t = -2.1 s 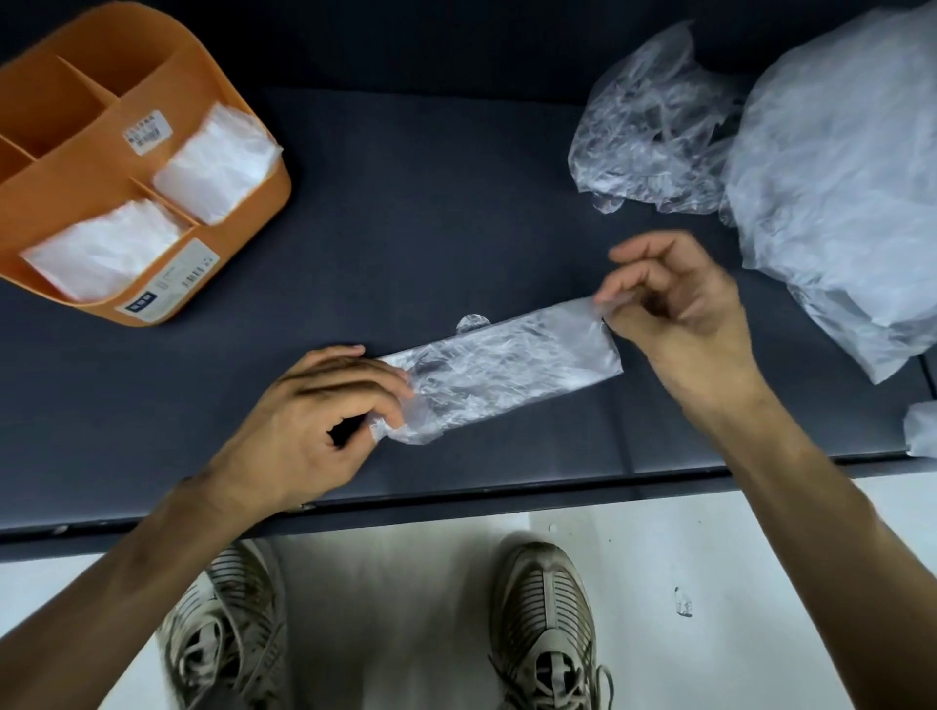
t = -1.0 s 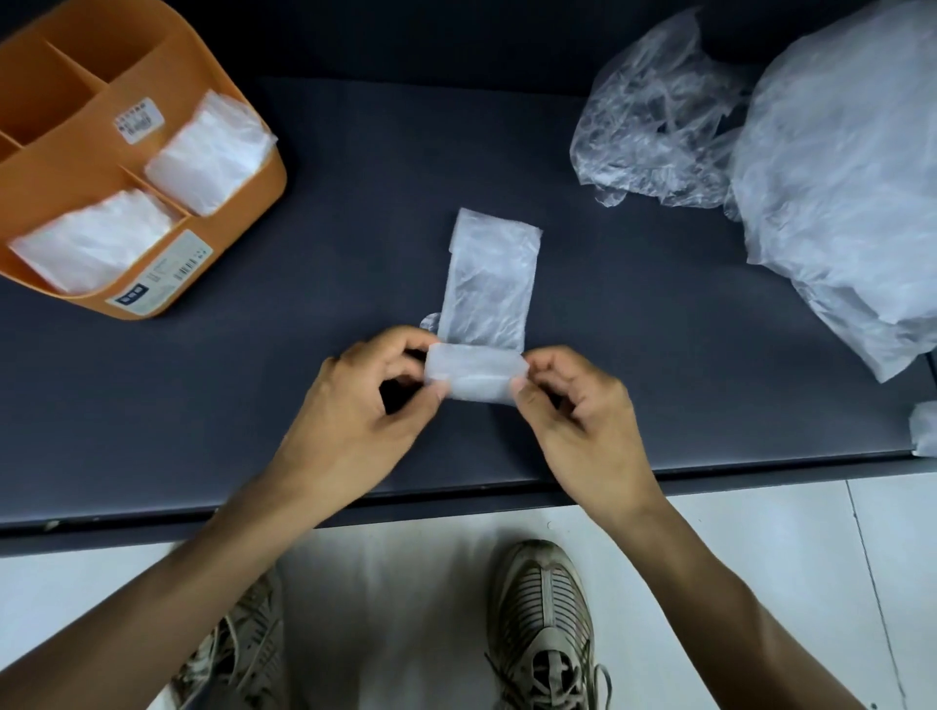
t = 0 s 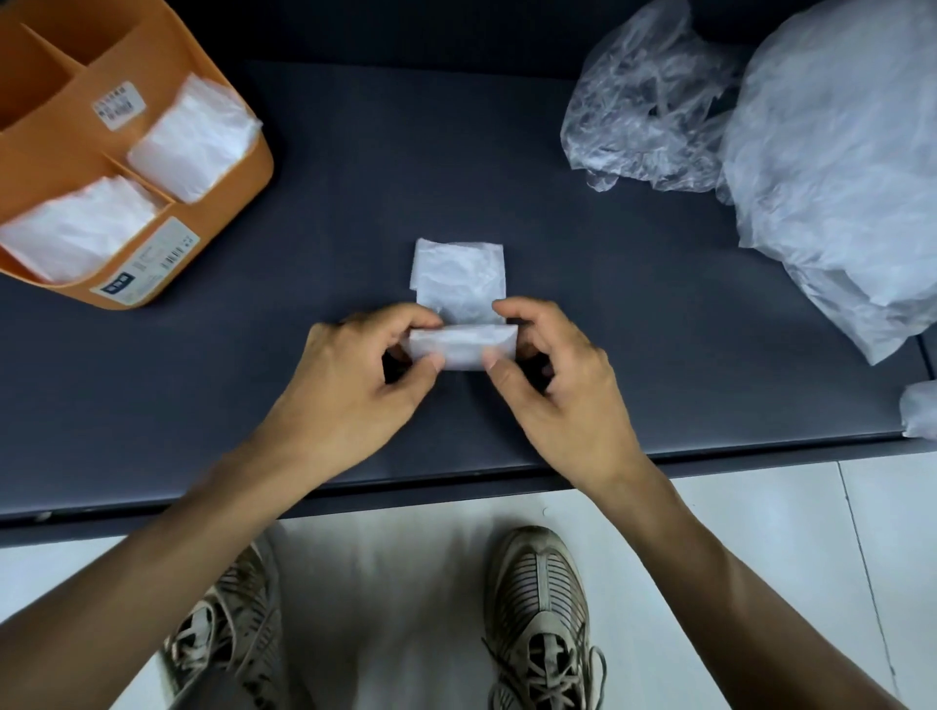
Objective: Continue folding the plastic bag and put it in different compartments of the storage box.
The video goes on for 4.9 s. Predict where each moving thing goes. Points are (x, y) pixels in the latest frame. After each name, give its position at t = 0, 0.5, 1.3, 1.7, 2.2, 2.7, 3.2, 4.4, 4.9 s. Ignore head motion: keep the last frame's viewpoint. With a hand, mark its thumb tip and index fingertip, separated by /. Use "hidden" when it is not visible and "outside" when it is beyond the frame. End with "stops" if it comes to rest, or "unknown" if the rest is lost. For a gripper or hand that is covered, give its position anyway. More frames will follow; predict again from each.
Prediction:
clear plastic bag: (461, 310) (470, 314) (451, 316) (453, 339) (454, 343) (438, 319) (400, 315) (248, 245) (193, 213)
orange storage box: (105, 141) (105, 141) (105, 141) (105, 141) (105, 141) (105, 141) (75, 139) (313, 194) (191, 144)
left hand: (440, 351)/(445, 326) (451, 357)/(449, 313) (446, 346)/(439, 269) (445, 355)/(455, 321) (424, 327)/(434, 292) (400, 321)/(412, 315) (127, 291)/(103, 274) (283, 356)/(274, 291) (215, 285)/(179, 255)
right hand: (490, 351)/(497, 308) (492, 342)/(505, 292) (501, 323)/(476, 306) (462, 352)/(475, 274) (476, 344)/(473, 325) (473, 322)/(488, 287) (461, 329)/(457, 330) (352, 356)/(320, 275) (439, 339)/(413, 296)

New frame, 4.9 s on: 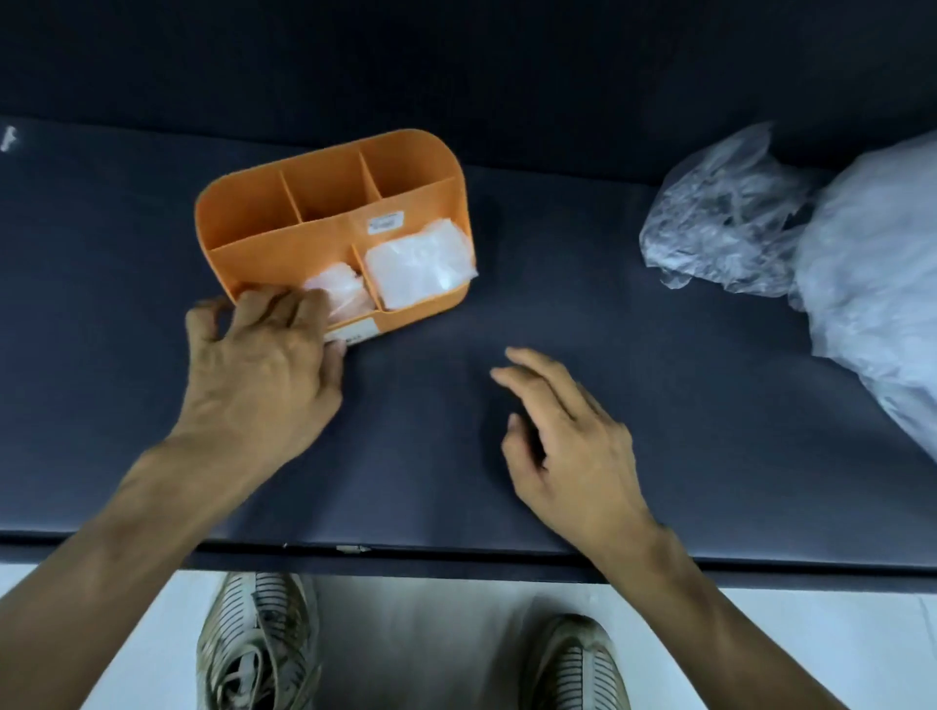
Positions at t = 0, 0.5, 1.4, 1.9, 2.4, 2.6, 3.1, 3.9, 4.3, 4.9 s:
clear plastic bag: (337, 296) (260, 283) stops
clear plastic bag: (725, 220) (725, 220) (609, 361) (649, 441) (603, 471) (563, 474) (604, 453) (587, 474) (598, 475) (621, 560)
orange storage box: (340, 237) (276, 221) stops
left hand: (329, 348)/(299, 317) (450, 356)/(439, 287) (588, 474)/(534, 304) (566, 439)/(583, 407) (528, 393)/(534, 390) (514, 367)/(535, 386) (557, 462)/(559, 365) (529, 385)/(489, 385) (507, 387)/(497, 333) (585, 382)/(572, 314)
right hand: (519, 417)/(498, 374) (678, 333)/(709, 256) (650, 395)/(618, 390) (707, 381)/(657, 366) (754, 387)/(784, 361) (601, 441)/(612, 423) (672, 427)/(654, 409) (702, 378)/(676, 384) (692, 403)/(676, 405) (575, 363)/(562, 385)

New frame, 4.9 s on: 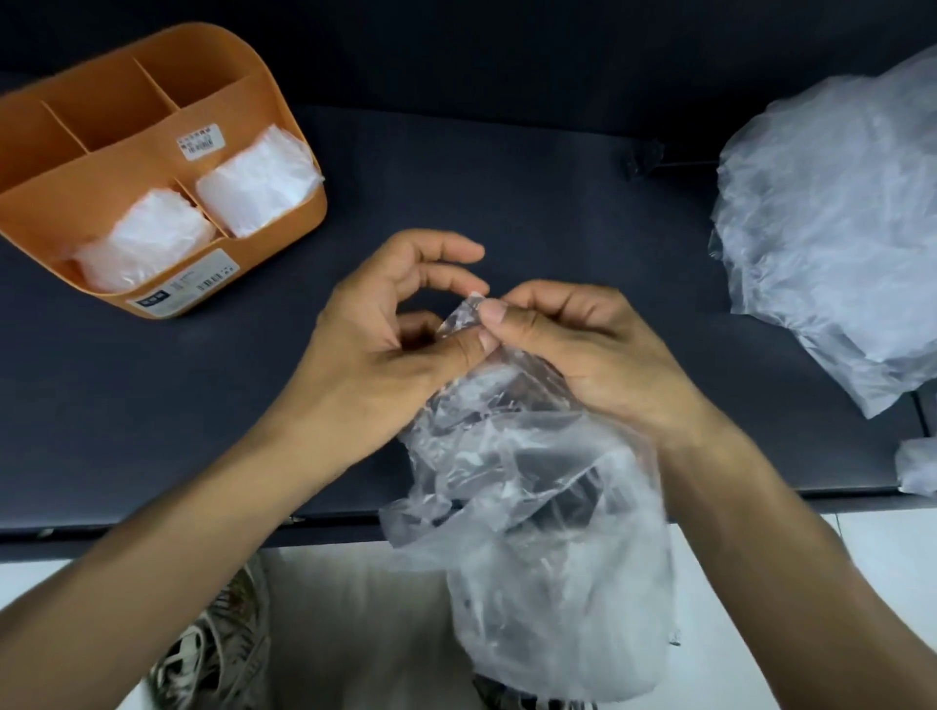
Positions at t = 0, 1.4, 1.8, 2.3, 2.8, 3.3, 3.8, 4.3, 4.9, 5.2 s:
clear plastic bag: (534, 505) (572, 385) (549, 375) (553, 386) (566, 373) (551, 355) (549, 354) (550, 365) stops
left hand: (501, 331)/(484, 260) (316, 301)/(326, 311) (381, 316)/(366, 296) (435, 468)/(401, 510) (390, 477)/(389, 467) (355, 440)/(346, 417) (334, 468)/(342, 408) (334, 383)/(349, 364) (429, 443)/(423, 403) (481, 544)/(486, 479)
right hand: (490, 311)/(481, 336) (699, 249)/(704, 281) (680, 243)/(658, 275) (675, 441)/(664, 478) (696, 433)/(683, 463) (683, 435)/(680, 451) (696, 432)/(700, 437) (682, 427)/(698, 451) (574, 452)/(581, 432) (557, 456)/(558, 430)

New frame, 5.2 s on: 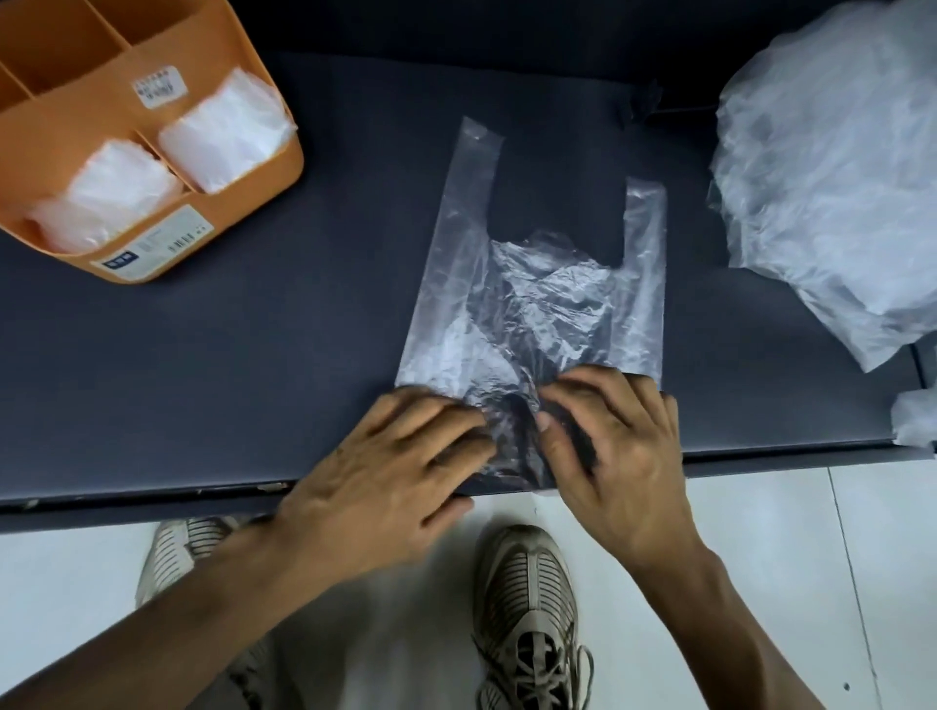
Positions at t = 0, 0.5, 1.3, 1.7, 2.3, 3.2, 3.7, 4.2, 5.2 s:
clear plastic bag: (539, 329) (524, 368) (523, 348) (527, 353) (522, 343) (521, 357) (521, 359) (519, 360) (508, 355)
left hand: (474, 504)/(479, 441) (428, 481)/(429, 470) (428, 378)/(411, 394) (439, 379)/(400, 319) (426, 401)/(435, 359) (425, 345)/(394, 281) (409, 357)/(400, 346) (463, 407)/(455, 321) (393, 312)/(390, 293)
right hand: (550, 415)/(551, 390) (562, 520)/(579, 446) (634, 393)/(640, 395) (650, 390)/(668, 360) (589, 441)/(617, 365) (649, 352)/(639, 366) (650, 347)/(656, 349) (556, 404)/(580, 329) (646, 341)/(631, 332)

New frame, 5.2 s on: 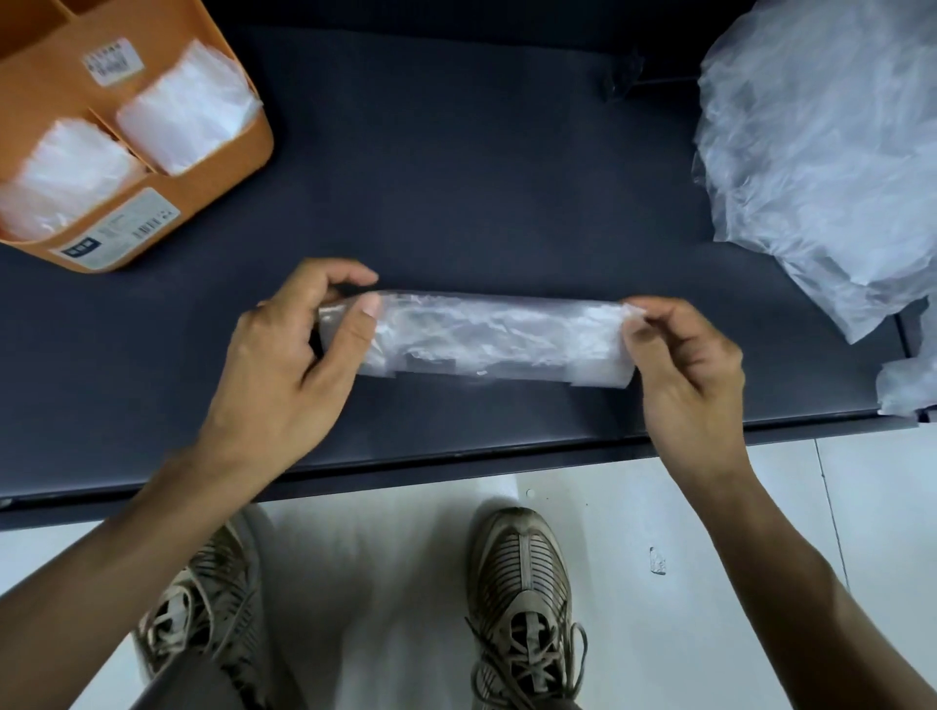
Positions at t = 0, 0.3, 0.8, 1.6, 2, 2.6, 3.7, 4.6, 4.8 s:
clear plastic bag: (490, 335) (479, 329) (483, 343) (491, 311) (472, 308) (523, 271) (467, 283) (428, 271) (434, 264)
left hand: (368, 293)/(367, 275) (373, 311)/(334, 281) (360, 324)/(351, 322) (379, 374)/(414, 307) (358, 359)/(389, 293) (410, 363)/(400, 361) (425, 421)/(426, 361) (417, 322)/(412, 314) (438, 348)/(422, 297)
right hand: (630, 316)/(615, 308) (612, 306)/(629, 296) (593, 339)/(629, 322) (595, 385)/(623, 265) (589, 352)/(588, 307) (635, 199)/(631, 206) (438, 435)/(454, 370) (460, 372)/(451, 330) (462, 354)/(451, 336)

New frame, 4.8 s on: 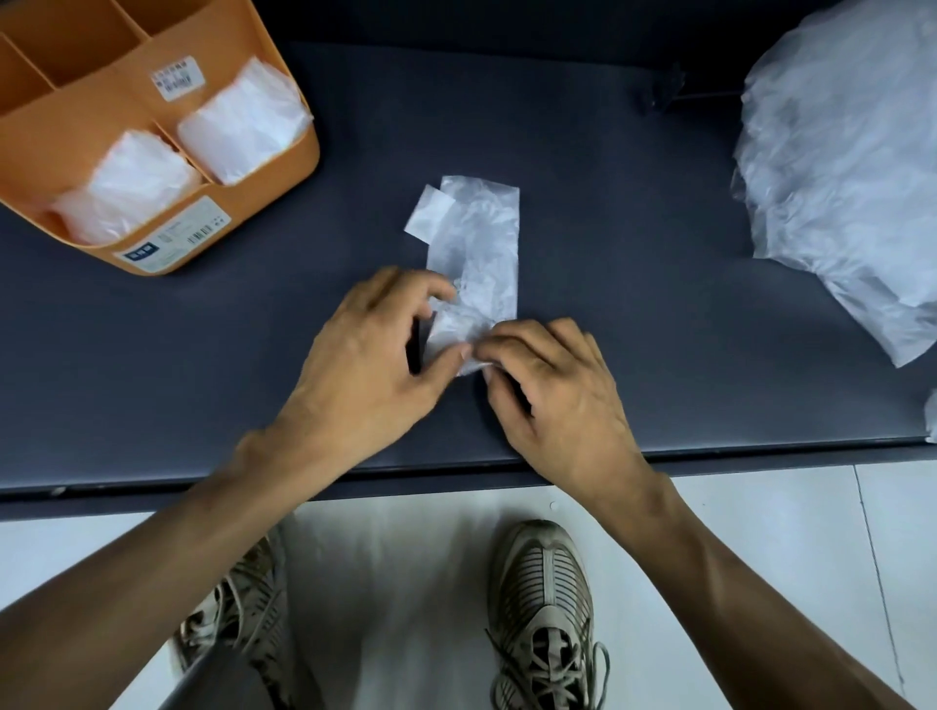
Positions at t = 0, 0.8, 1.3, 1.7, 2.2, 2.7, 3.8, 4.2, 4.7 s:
clear plastic bag: (126, 187) (126, 187) (126, 187) (126, 187) (126, 187) (126, 187) (126, 187) (126, 187) (152, 181)
clear plastic bag: (471, 275) (445, 299) (435, 292) (443, 312) (441, 321) (451, 325) (455, 314) (454, 307) (436, 309)
left hand: (472, 358)/(458, 307) (417, 325)/(417, 341) (423, 323)/(407, 282) (394, 291)/(364, 264) (398, 291)/(384, 296) (439, 307)/(455, 306) (442, 310)/(435, 278) (433, 306)/(433, 294) (170, 257)/(163, 227)
right hand: (496, 364)/(485, 346) (493, 316)/(498, 292) (478, 352)/(465, 324) (482, 363)/(481, 361) (477, 370)/(475, 372) (482, 373)/(476, 369) (499, 295)/(493, 262) (488, 298)/(495, 272) (473, 302)/(480, 303)

